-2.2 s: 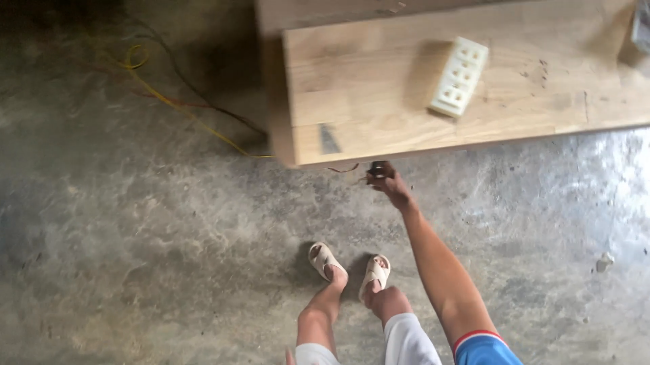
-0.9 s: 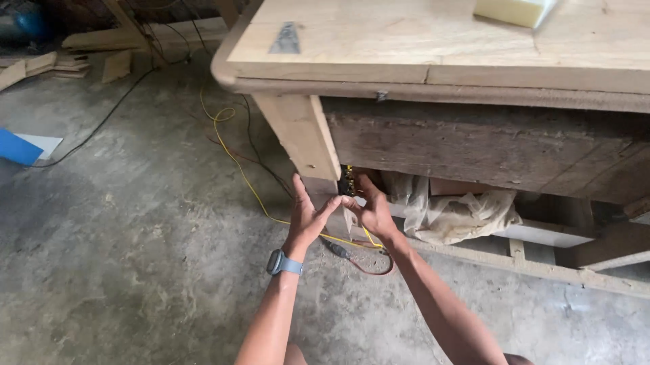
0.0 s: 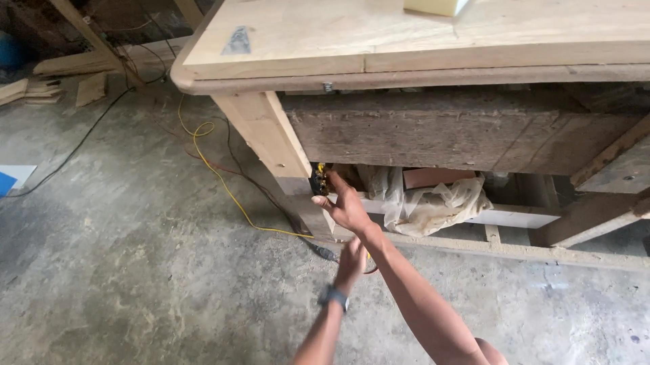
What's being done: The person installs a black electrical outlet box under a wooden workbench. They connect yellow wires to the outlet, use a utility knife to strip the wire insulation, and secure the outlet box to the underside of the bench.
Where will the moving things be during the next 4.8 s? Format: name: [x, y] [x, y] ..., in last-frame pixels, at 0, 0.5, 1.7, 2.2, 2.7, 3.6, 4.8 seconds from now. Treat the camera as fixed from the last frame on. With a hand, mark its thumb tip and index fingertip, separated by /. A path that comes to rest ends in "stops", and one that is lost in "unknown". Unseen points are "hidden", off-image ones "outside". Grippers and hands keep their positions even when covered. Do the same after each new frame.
black outlet base with brass terminals: [319, 179] [319, 185] hidden [319, 176] [328, 177] [329, 179] [450, 193]
long yellow wire: [254, 227] [235, 285] hidden hidden [345, 235] [316, 331] [349, 332]
left hand: [363, 243]/[368, 247] [228, 313]/[226, 315] unknown

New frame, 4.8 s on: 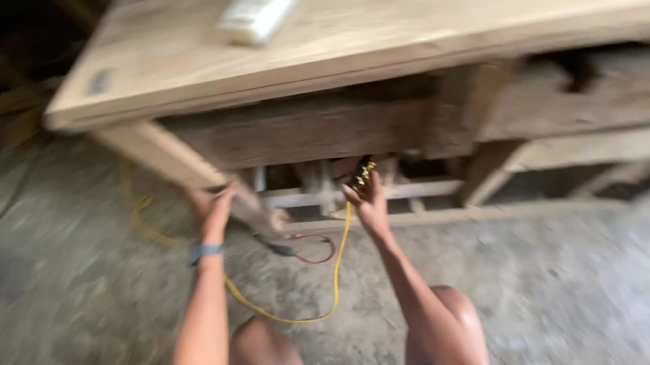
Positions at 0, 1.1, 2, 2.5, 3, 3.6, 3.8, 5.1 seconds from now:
black outlet base with brass terminals: [362, 176] [258, 188] [243, 194] [243, 192] [243, 191] [239, 193] [235, 192] [233, 194]
long yellow wire: [284, 319] [265, 320] [262, 321] [264, 321] [261, 322] [269, 317] [269, 312] [272, 306]
left hand: [232, 191]/[207, 183] [232, 193]/[191, 179] [239, 204]/[192, 183] [238, 198]/[191, 178] [235, 196]/[191, 177] [240, 200]/[199, 195] [236, 200]/[199, 199] [234, 195]/[186, 193]
right hand: [343, 192]/[360, 171] [254, 196]/[257, 187] [234, 215]/[243, 185] [236, 211]/[246, 186] [234, 211]/[243, 184] [236, 211]/[244, 185] [232, 211]/[241, 184] [234, 216]/[238, 186]

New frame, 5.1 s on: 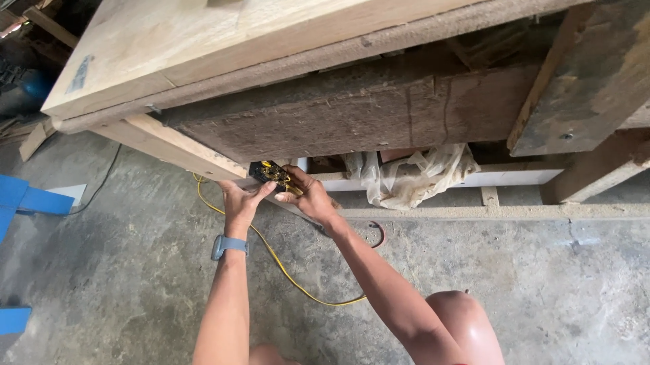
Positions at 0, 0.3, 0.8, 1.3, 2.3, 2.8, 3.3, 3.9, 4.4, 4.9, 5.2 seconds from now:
black outlet base with brass terminals: [273, 175] [272, 176] [312, 179] [300, 183] [316, 197] [299, 180] [284, 175] [295, 180] [288, 180] stops
long yellow wire: [310, 296] [311, 294] [313, 308] [322, 296] [299, 297] [294, 285] [301, 282] [290, 281] [279, 279] [284, 261] [282, 261]
left hand: [272, 178]/[227, 172] [272, 178]/[228, 169] [273, 180]/[227, 175] [293, 198]/[298, 195] [287, 214]/[289, 208] [265, 192]/[260, 187] [262, 192]/[266, 178] [266, 190]/[266, 184] [262, 188]/[264, 184] [276, 172]/[272, 178] [269, 173]/[265, 177]
right hand: [273, 199]/[279, 166] [275, 195]/[283, 164] [310, 183]/[310, 187] [300, 185]/[314, 191] [317, 221]/[321, 192] [290, 198]/[299, 169] [275, 194]/[287, 163] [289, 198]/[299, 171] [279, 199]/[291, 172] [277, 191]/[290, 164] [278, 197]/[288, 166]

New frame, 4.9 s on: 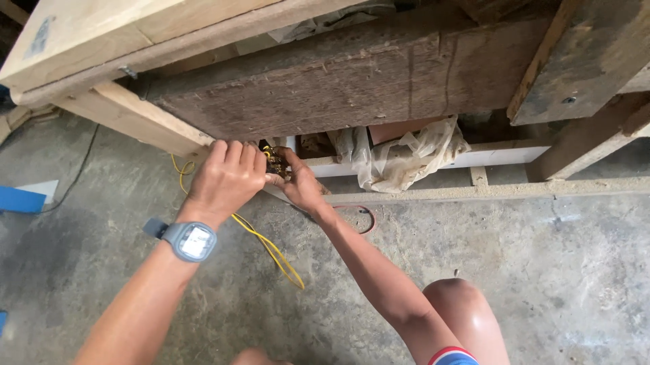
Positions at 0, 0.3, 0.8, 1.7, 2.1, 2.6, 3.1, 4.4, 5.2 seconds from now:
black outlet base with brass terminals: [273, 162] [271, 165] [265, 164] [290, 182] [299, 185] [304, 214] outside hidden hidden
long yellow wire: [266, 243] [264, 244] [269, 242] [284, 262] [226, 249] [151, 184] outside hidden hidden
left hand: [255, 152]/[251, 159] [248, 155]/[244, 159] [243, 160]/[240, 164] [276, 196]/[279, 183] [284, 208]/[292, 188] [311, 225]/[307, 186] [9, 231]/outside unknown
right hand: [259, 176]/[271, 148] [259, 181]/[269, 150] [259, 182]/[266, 150] [280, 199]/[292, 184] [306, 206]/[291, 191] [288, 230]/[286, 197] unknown

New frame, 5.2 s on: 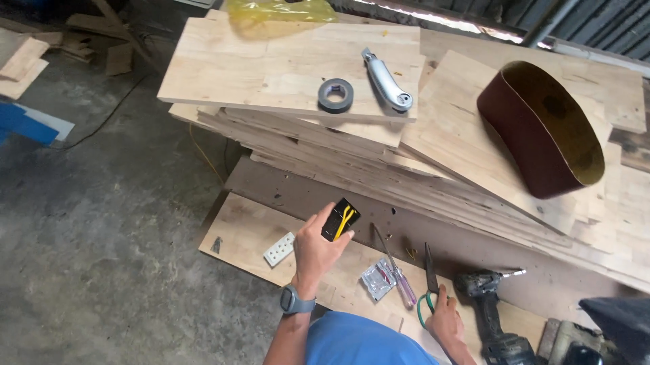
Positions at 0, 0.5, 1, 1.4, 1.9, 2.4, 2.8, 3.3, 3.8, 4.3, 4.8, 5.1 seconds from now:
black outlet base with brass terminals: [340, 221] [352, 229] [353, 224] [335, 256] [336, 276] [326, 299] [295, 338] [303, 337] [331, 321] [329, 304] [331, 295] [332, 297]
long yellow wire: [206, 157] [191, 165] [193, 162] [210, 158] [217, 170] [218, 176] [172, 212] [170, 226] [202, 196] [212, 174] [221, 165] [221, 163]
silver utility knife: [387, 82] [387, 82] [387, 82] [405, 136] [431, 211] [384, 360] outside outside outside [363, 341] [358, 331] [355, 324]
left hand: [351, 234]/[333, 204] [354, 240]/[343, 221] [356, 234]/[345, 216] [339, 268]/[332, 246] [326, 282]/[336, 264] [324, 313]/[333, 292] [280, 338]/[311, 315] [311, 358]/[304, 320] [332, 337]/[330, 308] [328, 316]/[328, 297] [326, 302]/[327, 288] [327, 300]/[327, 287]

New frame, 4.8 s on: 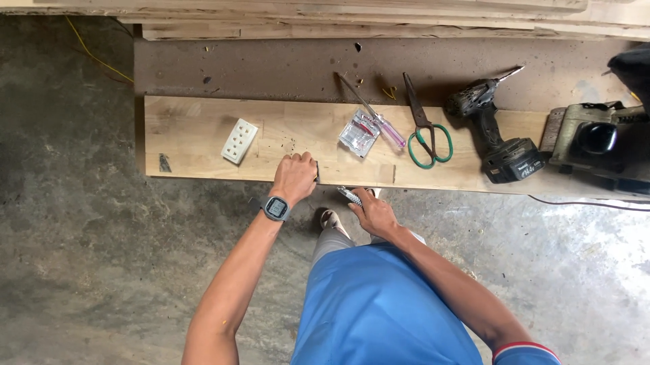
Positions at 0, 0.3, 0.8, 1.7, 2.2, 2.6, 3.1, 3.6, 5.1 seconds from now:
black outlet base with brass terminals: [316, 173] [318, 175] [287, 173] [287, 193] [308, 170] [311, 175] [276, 173] [278, 184] [296, 180]
long yellow wire: [97, 59] [98, 56] [90, 48] [65, 48] [94, 53] [92, 60] [54, 45] [47, 49] [85, 45]
silver utility knife: [351, 197] [346, 191] [347, 166] [349, 155] [364, 176] [336, 174] [331, 156] [333, 156] [338, 158]
left hand: [313, 182]/[309, 168] [313, 180]/[309, 167] [301, 182]/[284, 155] [308, 191]/[277, 171] [320, 180]/[296, 163] [310, 183]/[299, 171] [291, 181]/[278, 150] [273, 193]/[292, 166] [290, 155]/[305, 172]
right hand: [352, 205]/[353, 194] [349, 201]/[349, 188] [351, 182]/[352, 161] [346, 160]/[343, 148] [363, 166]/[356, 180] [349, 183]/[346, 174] [334, 167]/[340, 151] [374, 138]/[390, 117] [342, 173]/[347, 146]

